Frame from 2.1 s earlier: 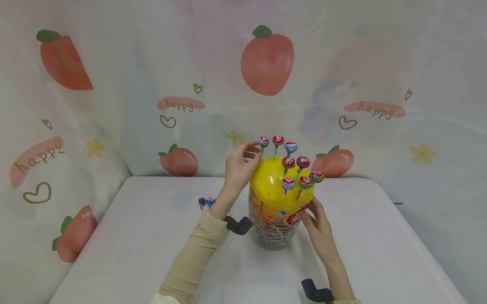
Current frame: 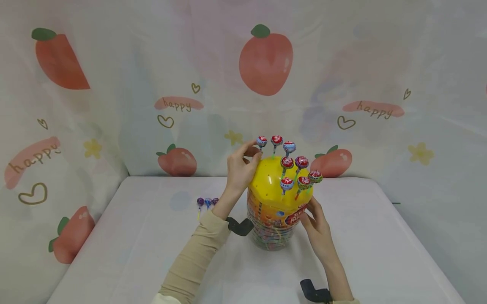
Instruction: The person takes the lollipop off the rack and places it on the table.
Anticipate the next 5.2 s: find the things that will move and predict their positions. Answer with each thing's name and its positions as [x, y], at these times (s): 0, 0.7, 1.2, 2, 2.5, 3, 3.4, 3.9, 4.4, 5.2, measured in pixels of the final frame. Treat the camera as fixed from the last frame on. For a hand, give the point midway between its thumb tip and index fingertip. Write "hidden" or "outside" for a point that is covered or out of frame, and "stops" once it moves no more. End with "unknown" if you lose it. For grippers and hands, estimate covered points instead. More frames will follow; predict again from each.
blue lollipop: [261, 143] [261, 143] [263, 133] [228, 154] [210, 175] [199, 187] [193, 194] [191, 201] stops
left hand: [268, 148] [268, 147] [269, 139] [236, 160] [218, 181] [207, 192] [200, 198] [198, 205] stops

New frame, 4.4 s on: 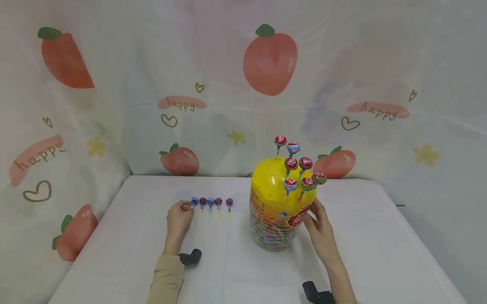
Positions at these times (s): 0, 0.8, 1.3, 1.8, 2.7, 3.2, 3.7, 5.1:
blue lollipop: [291, 185] [291, 185] [291, 185] [291, 185] [291, 185] [289, 184] [288, 183] [262, 182]
left hand: [200, 206] [201, 204] [215, 196] [228, 189] [283, 185] [296, 187] [297, 186] [270, 185]

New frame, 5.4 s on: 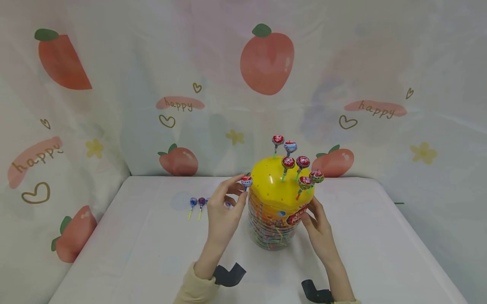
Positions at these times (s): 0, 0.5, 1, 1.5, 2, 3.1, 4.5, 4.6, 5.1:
blue lollipop: [246, 182] [220, 185] [201, 186] [189, 192] [186, 197] [185, 202] hidden hidden [185, 202]
left hand: [254, 184] [229, 187] [209, 188] [197, 193] [195, 197] [192, 202] [208, 193] [213, 192] [237, 188]

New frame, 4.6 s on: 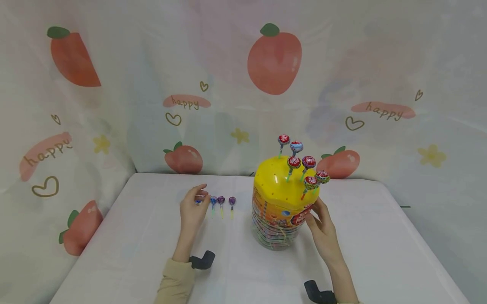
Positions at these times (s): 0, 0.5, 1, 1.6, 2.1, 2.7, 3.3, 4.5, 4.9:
green and red lollipop: [294, 163] [294, 163] [294, 163] [294, 163] [294, 163] [293, 163] [291, 162] [239, 203] [231, 207]
left hand: [217, 190] [241, 187] [259, 180] [284, 172] [298, 168] [299, 167] [296, 167] [247, 208] [239, 212]

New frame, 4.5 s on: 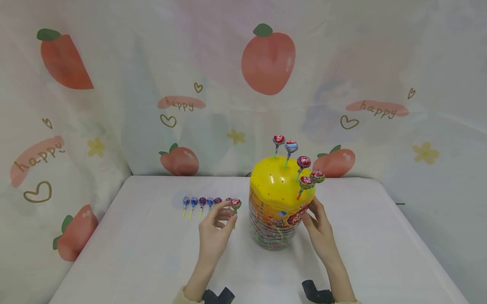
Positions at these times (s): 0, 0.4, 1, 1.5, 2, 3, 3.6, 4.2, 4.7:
green and red lollipop: [236, 204] [228, 208] [226, 220] [226, 224] [227, 224] hidden hidden [227, 225] [227, 225]
left hand: [243, 209] [235, 213] [234, 224] [233, 228] [233, 228] [246, 207] [261, 195] [287, 186] [308, 184]

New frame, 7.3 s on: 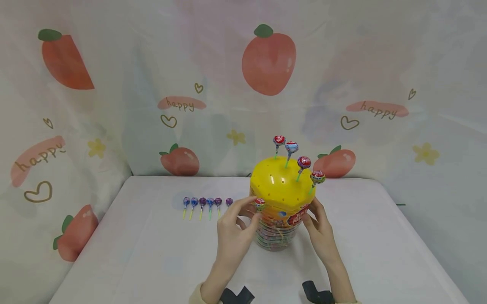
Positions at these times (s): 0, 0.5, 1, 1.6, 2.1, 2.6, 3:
green and red lollipop: [259, 204] [238, 206] [226, 213] [220, 219] [218, 222] stops
left hand: [267, 206] [246, 209] [234, 214] [228, 220] [225, 222] stops

